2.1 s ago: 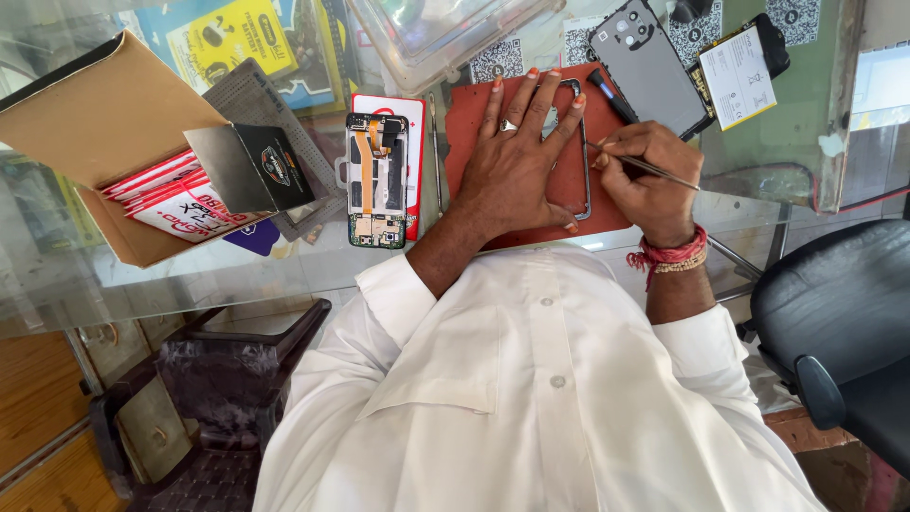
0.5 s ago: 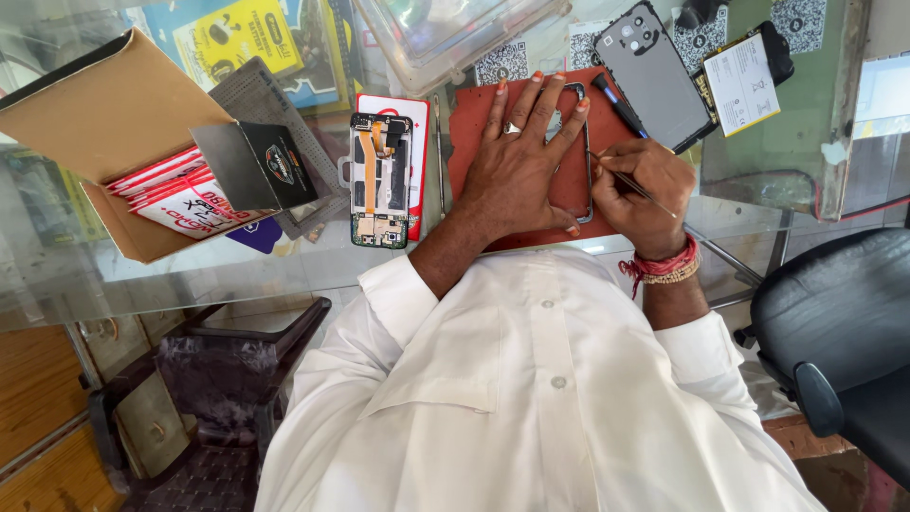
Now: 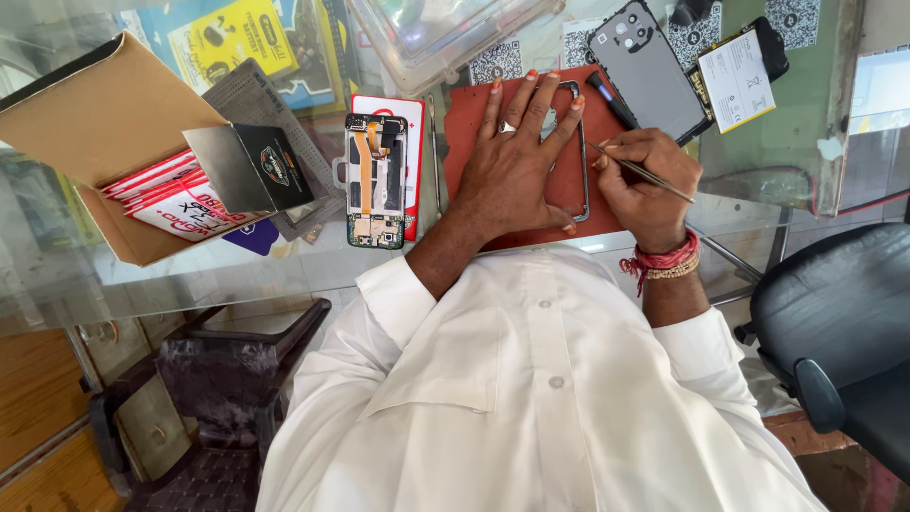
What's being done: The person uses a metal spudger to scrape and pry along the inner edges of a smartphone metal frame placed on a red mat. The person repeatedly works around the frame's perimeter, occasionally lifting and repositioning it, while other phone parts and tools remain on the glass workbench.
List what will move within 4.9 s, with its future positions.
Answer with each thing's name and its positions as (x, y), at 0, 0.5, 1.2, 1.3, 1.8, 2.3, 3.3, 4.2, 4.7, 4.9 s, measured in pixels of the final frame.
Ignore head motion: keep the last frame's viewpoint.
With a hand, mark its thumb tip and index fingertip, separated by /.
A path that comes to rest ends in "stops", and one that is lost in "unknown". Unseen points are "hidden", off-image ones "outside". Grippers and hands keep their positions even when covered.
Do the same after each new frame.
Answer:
metal smartphone frame: (557, 154) (554, 157) (561, 168) (560, 170) (604, 169) (579, 194) (598, 194) (572, 194) (586, 179) (596, 155)
thin metal spudger tool: (644, 174) (629, 173) (570, 170) (567, 175) (592, 151) (590, 172) (607, 175) (621, 181) (630, 185) (643, 173)
left hand: (573, 228)/(577, 99) (572, 203)/(575, 99) (566, 191)/(585, 104) (565, 192)/(586, 106) (567, 139)/(567, 83) (571, 151)/(579, 115) (573, 155)/(582, 120) (563, 154)/(573, 120) (549, 126)/(555, 92) (496, 94)/(496, 67)
right hand: (604, 152)/(611, 149) (627, 159)/(622, 135) (585, 178)/(595, 164) (586, 175)/(594, 169) (588, 161)/(586, 165) (578, 177)/(595, 179) (581, 186)/(580, 174) (658, 166)/(641, 185) (590, 189)/(587, 190) (622, 160)/(633, 173)

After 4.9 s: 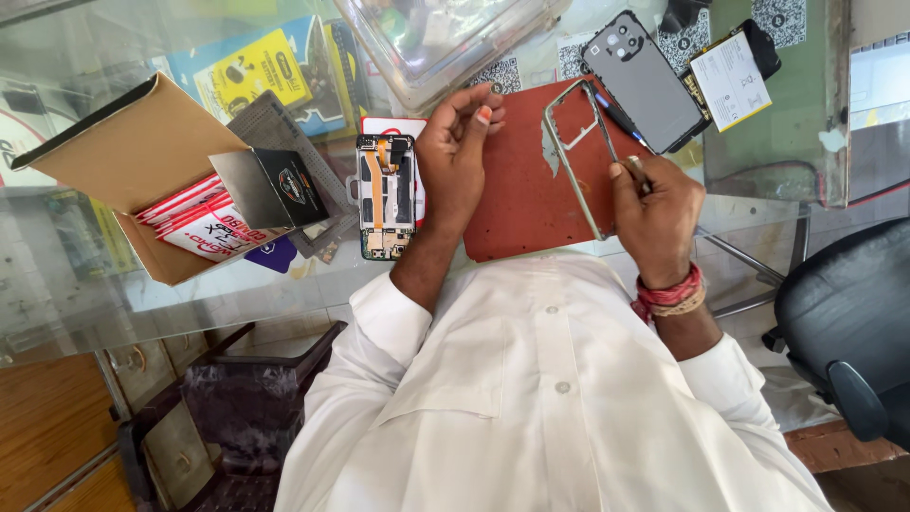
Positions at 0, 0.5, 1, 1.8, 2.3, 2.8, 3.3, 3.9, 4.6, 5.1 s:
metal smartphone frame: (591, 159) (559, 148) (564, 145) (566, 154) (566, 155) (563, 155) stops
thin metal spudger tool: (638, 175) (660, 159) (685, 152) (639, 173) (641, 171) (639, 173) (636, 168) stops
left hand: (490, 107)/(489, 83) (579, 196)/(553, 90) (587, 206)/(578, 80) (569, 133)/(577, 78) (569, 133)/(576, 72) (567, 131)/(575, 75) stops
right hand: (617, 163)/(629, 175) (645, 144)/(649, 161) (669, 135)/(643, 137) (613, 151)/(620, 143) (609, 148)/(615, 142) (608, 150)/(613, 145) (602, 146)/(607, 140) stops

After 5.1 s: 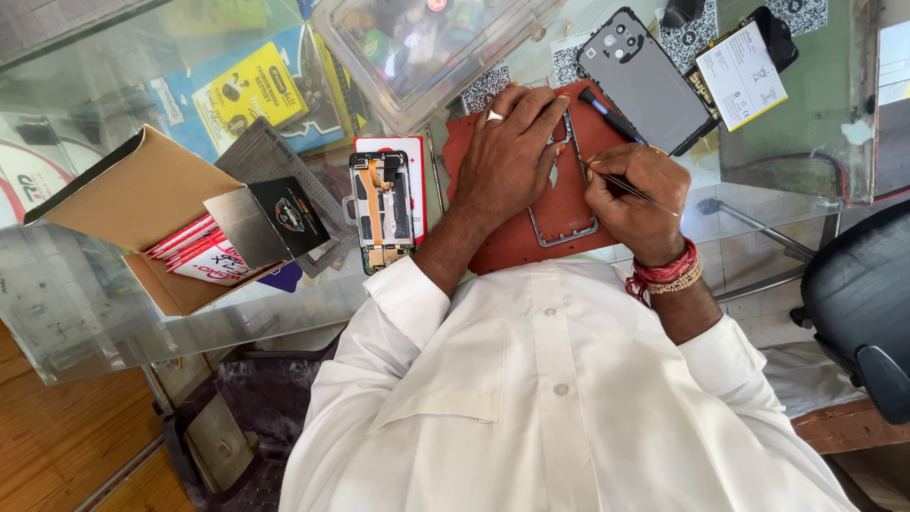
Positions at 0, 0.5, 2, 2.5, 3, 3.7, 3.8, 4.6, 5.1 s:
metal smartphone frame: (555, 175) (555, 174) (388, 315) (411, 282) (536, 183) (539, 173) (539, 174) (536, 178) (533, 181)
thin metal spudger tool: (633, 189) (636, 188) (380, 324) (391, 265) (629, 148) (612, 189) (609, 191) (607, 203) (600, 193)
left hand: (559, 150)/(564, 98) (558, 148)/(563, 96) (363, 307)/(339, 272) (385, 267)/(369, 230) (534, 160)/(540, 106) (546, 147)/(542, 92) (545, 149)/(541, 96) (546, 153)/(542, 100) (541, 154)/(540, 104)
right hand: (597, 168)/(600, 167) (595, 165)/(602, 162) (386, 303)/(389, 291) (414, 261)/(411, 251) (604, 129)/(630, 160) (576, 170)/(585, 162) (574, 173)/(581, 168) (571, 175)/(585, 177) (562, 170)/(575, 172)

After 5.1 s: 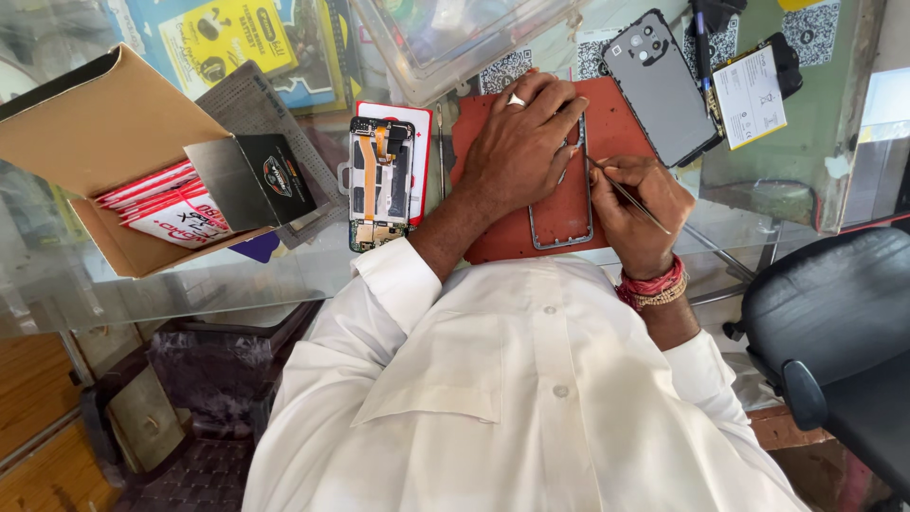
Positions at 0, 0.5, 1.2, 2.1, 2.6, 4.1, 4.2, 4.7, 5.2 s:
thin metal spudger tool: (630, 198) (632, 198) (636, 193) (650, 162) (649, 137) stops
right hand: (594, 171)/(609, 174) (598, 171)/(616, 176) (600, 167)/(614, 170) (616, 146)/(624, 140) (607, 127)/(614, 125) stops

